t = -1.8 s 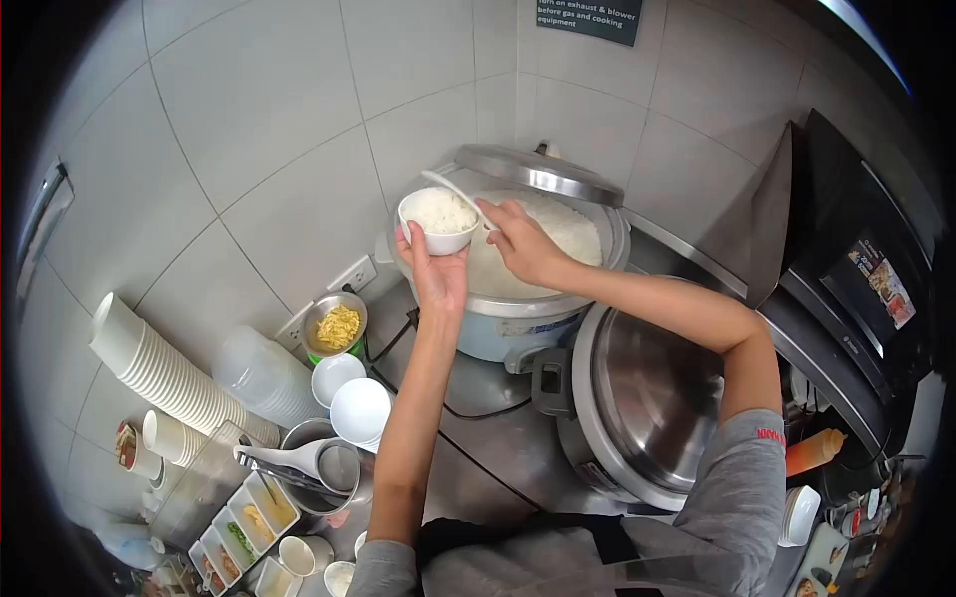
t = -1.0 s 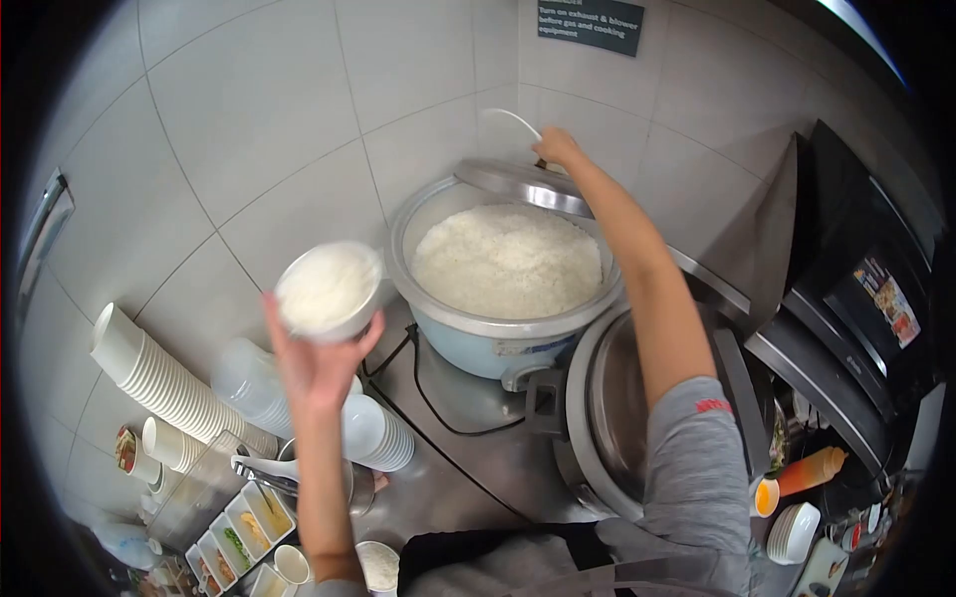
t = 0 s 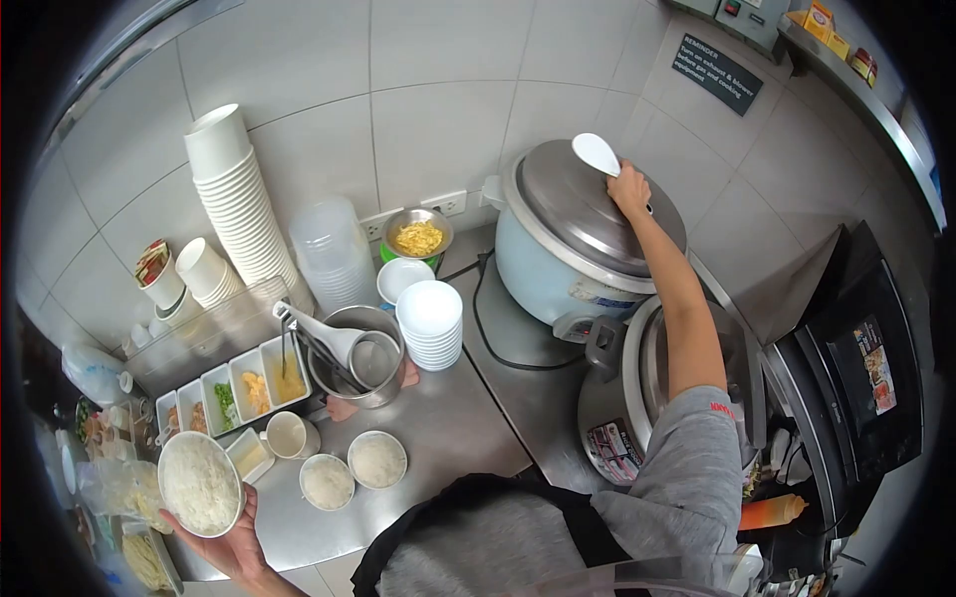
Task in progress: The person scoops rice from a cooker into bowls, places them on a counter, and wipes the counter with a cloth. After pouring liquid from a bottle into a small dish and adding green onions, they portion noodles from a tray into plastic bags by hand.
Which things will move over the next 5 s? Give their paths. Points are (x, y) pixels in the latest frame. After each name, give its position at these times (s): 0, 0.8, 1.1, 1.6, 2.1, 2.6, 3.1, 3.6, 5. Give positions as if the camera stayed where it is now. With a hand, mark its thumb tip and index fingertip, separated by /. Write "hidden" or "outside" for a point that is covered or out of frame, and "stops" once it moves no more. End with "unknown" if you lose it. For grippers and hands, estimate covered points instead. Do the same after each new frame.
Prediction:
white bowl of rice: (200, 484) (205, 537) outside outside hidden hidden hidden (66, 433) (82, 328)
white bowl of rice: (327, 482) (327, 482) (327, 482) (322, 483) (287, 500) (153, 498) (71, 464) (73, 406) (67, 333)
white rice paddle: (600, 157) (397, 311) (381, 349) (363, 335) stops
left hand: (162, 507)/(176, 470) (181, 570)/(187, 524) outside/(218, 593) unknown
right hand: (612, 176)/(622, 164) (411, 289)/(402, 282) (364, 304)/(370, 303) (334, 520)/(304, 471) (273, 528)/(267, 482) (140, 533)/(118, 494) unknown

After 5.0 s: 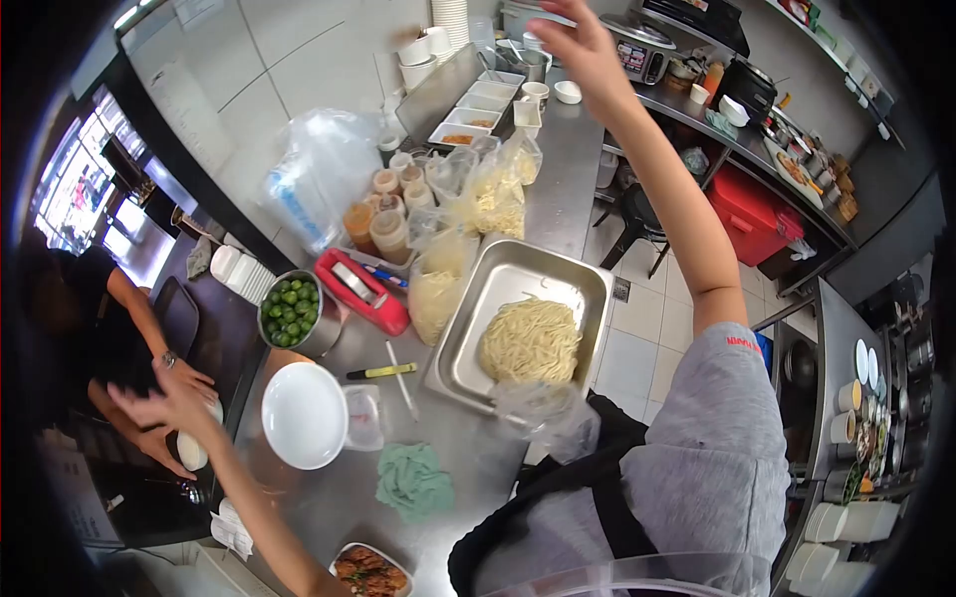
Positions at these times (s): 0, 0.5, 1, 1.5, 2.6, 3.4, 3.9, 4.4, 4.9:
white bowl of rice: (568, 93) (568, 93) (568, 93) (552, 101) (584, 100) (214, 381) (216, 370) (163, 365) (163, 365)
white square dish of fried chicken: (370, 575) (370, 575) (370, 575) (370, 575) (370, 575) (350, 566) (352, 563) (352, 562) (372, 546)
left hand: (150, 359)/(113, 381) (611, 194)/(606, 160) (625, 207)/(608, 169) (626, 209)/(608, 170) (437, 561)/(429, 572) (387, 578)/(370, 579) (390, 586)/(370, 583) (344, 592)/(341, 583) (341, 570)/(341, 560)
right hand: (534, 31)/outside (592, 101)/(594, 99) (584, 75)/(589, 82) (549, 109)/(544, 81) (587, 117)/(575, 51) (216, 428)/(173, 384) (212, 415)/(178, 378) (382, 512)/(383, 509) (346, 513)/(340, 505)

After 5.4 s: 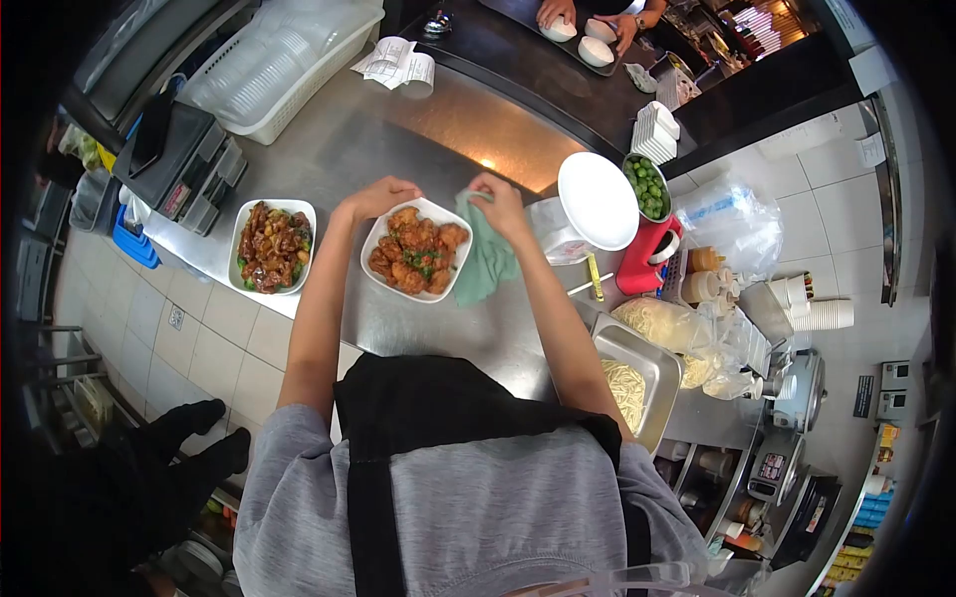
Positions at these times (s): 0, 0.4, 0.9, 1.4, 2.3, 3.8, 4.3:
white square dish of fried chicken: (417, 251) (419, 255) (420, 258) (420, 261) (515, 75) (574, 12) (574, 12)
white square dish of stir-fried meat and vegetables: (273, 246) (273, 246) (273, 246) (273, 246) hidden (343, 247) (367, 252)
green cloth: (485, 251) (476, 258) (488, 256) (486, 262) (480, 273) (413, 270) (425, 282)
left hand: (420, 192)/(417, 202) (433, 197)/(424, 211) (423, 199)/(419, 211) (366, 245)/(371, 249) (505, 57)/(507, 69) (289, 291)/(309, 283) (321, 226)/(324, 232)
right hand: (470, 200)/(472, 192) (440, 222)/(444, 203) (465, 226)/(464, 217) (485, 257)/(492, 248) (481, 261)/(491, 255) (406, 271)/(394, 255) (420, 272)/(409, 254)

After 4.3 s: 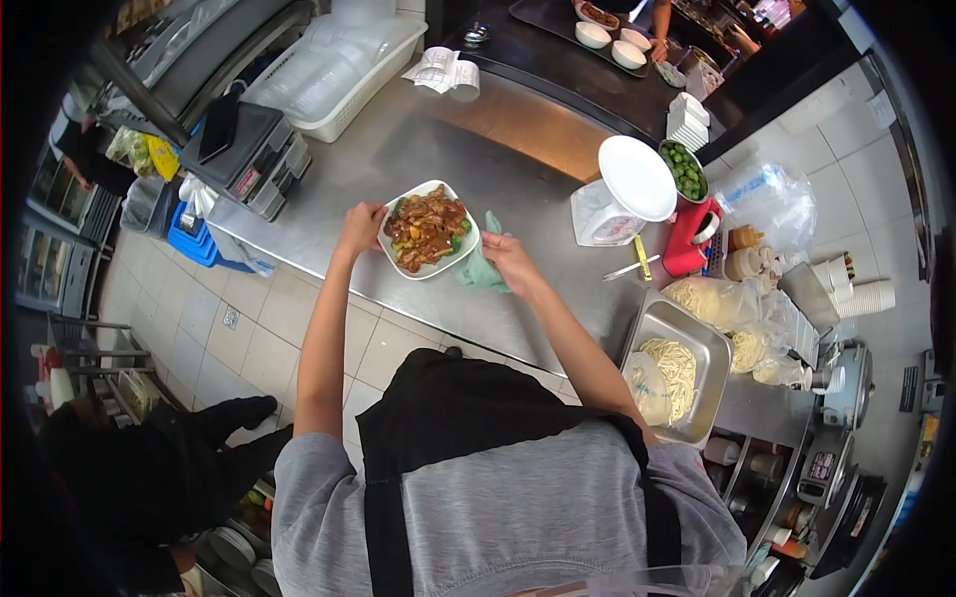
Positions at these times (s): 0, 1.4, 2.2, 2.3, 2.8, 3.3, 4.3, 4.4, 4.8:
white square dish of stir-fried meat and vegetables: (429, 230) (506, 228) (637, 132) (635, 119) (567, 72) (545, 65) (548, 11) stops
green cloth: (482, 261) (522, 268) stops
squeeze bottle of brown sauce: hidden (786, 268) (750, 142) (730, 132) (819, 187) (790, 258) (769, 294) stops
small white square sauce dish: hidden hidden hidden hidden hidden hidden (695, 98) (691, 99) (770, 218)
left hand: (385, 207)/(387, 215) (503, 276)/(499, 244) (631, 137)/(633, 124) (625, 121)/(630, 114) (568, 80)/(567, 66) (545, 74)/(538, 74) (695, 99)/(687, 92) (694, 98)/(685, 96) (775, 208)/(772, 216)
right hand: (477, 248)/(467, 234) (775, 269)/(798, 265) (731, 150)/(731, 125) (716, 145)/(720, 117) (820, 173)/(827, 170) (779, 259)/(799, 256) (795, 420)/(808, 411) (800, 428)/(807, 421) (805, 379)/(806, 374)

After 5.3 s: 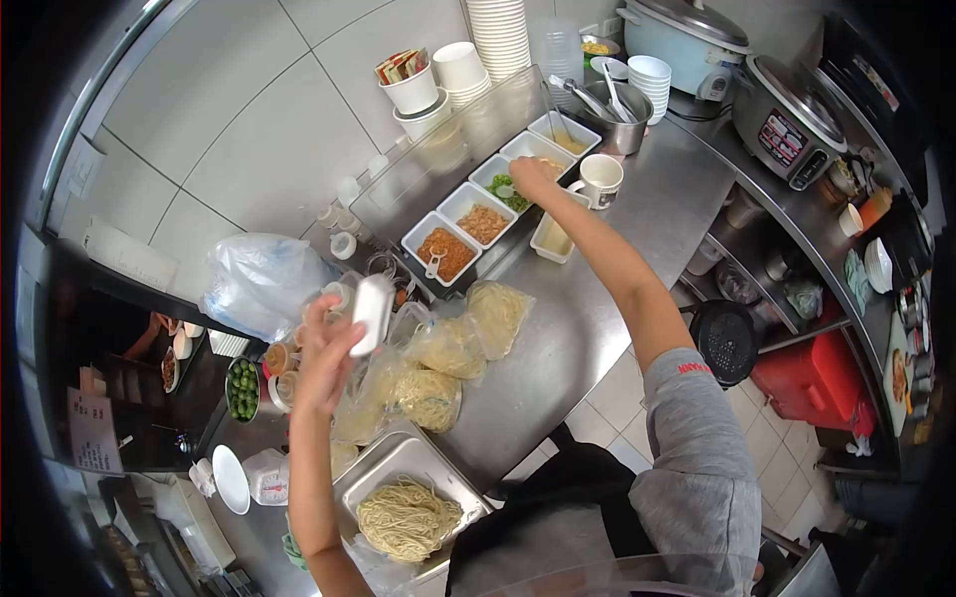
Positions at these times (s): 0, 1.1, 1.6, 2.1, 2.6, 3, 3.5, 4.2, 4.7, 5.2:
squeeze bottle of orange liquid: (338, 297) (338, 297) (339, 294) (244, 355) (240, 411) (280, 522) (287, 547) (260, 552) (254, 544) (257, 536)
small white square sauce dish: (370, 313) (462, 213) (401, 467) outside outside outside outside (272, 571) (264, 562) (265, 555)
pinch of chopped green onions: (515, 187) (462, 217) (401, 467) outside outside outside outside (272, 573) (264, 564) (265, 556)
left hand: (358, 325)/(343, 301) (479, 226)/(432, 202) (428, 484)/(355, 468) outside outside outside outside (284, 577)/(257, 568) (276, 568)/(251, 559) (276, 561)/(251, 551)
right hand: (521, 179)/(519, 175) (520, 175)/(523, 172) (352, 304)/(320, 282) (234, 334)/(205, 271) (244, 412)/(242, 389) (255, 507)/(254, 489) (298, 554)/(271, 536) (264, 558)/(256, 557) (261, 552)/(252, 548) (262, 544)/(254, 538)

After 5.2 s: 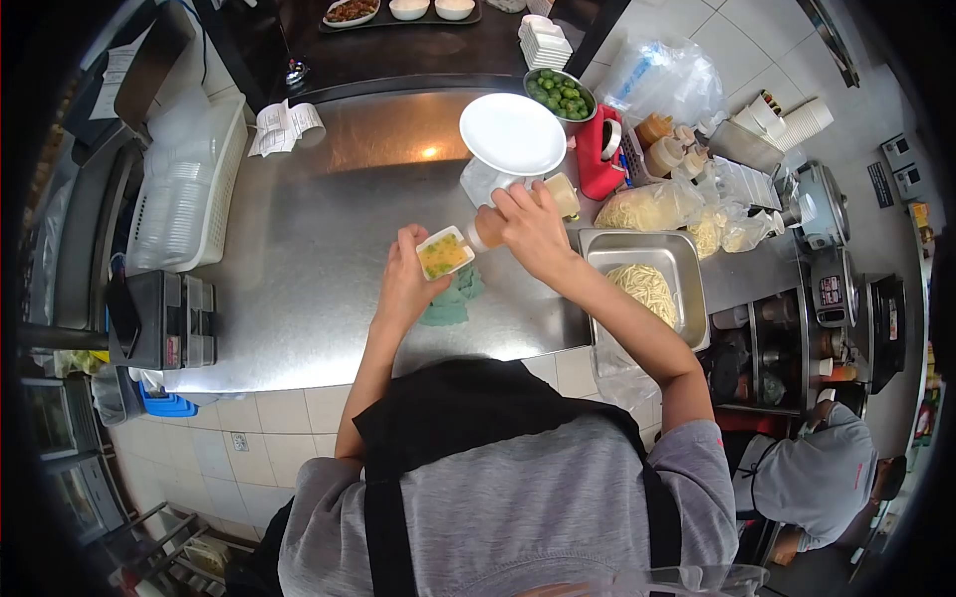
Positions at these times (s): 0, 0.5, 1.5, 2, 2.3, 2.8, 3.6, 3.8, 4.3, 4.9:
green cloth: (451, 300) (451, 300) (451, 300) (451, 300) (449, 284) (472, 281) (463, 314) (476, 296) stops
squeeze bottle of orange liquid: (523, 213) (511, 240) (741, 219) (734, 131) hidden hidden hidden hidden hidden hidden
small white square sauce dish: (444, 254) (437, 255) (413, 49) (410, 49) (410, 49) (410, 49) hidden hidden hidden hidden
clear plastic bag: (623, 358) (623, 358) (623, 358) (623, 358) (623, 358) (623, 358) (623, 358) (623, 358) (623, 358) (651, 277)
left hand: (447, 274)/(422, 234) (441, 277)/(415, 234) (415, 58)/(394, 38) (410, 81)/(387, 46) (434, 294)/(420, 272) (477, 299)/(464, 284) (458, 303)/(454, 271) (488, 301)/(483, 267) (592, 300)/(609, 279) (622, 385)/(632, 368)
right hand: (504, 229)/(496, 214) (507, 255)/(493, 227) (727, 224)/(761, 207) (727, 130)/(753, 127) (700, 145)/(714, 138) (621, 141)/(619, 113) (618, 256)/(623, 202) (758, 294)/(778, 272) (688, 368)/(692, 357) (655, 306)/(667, 265)

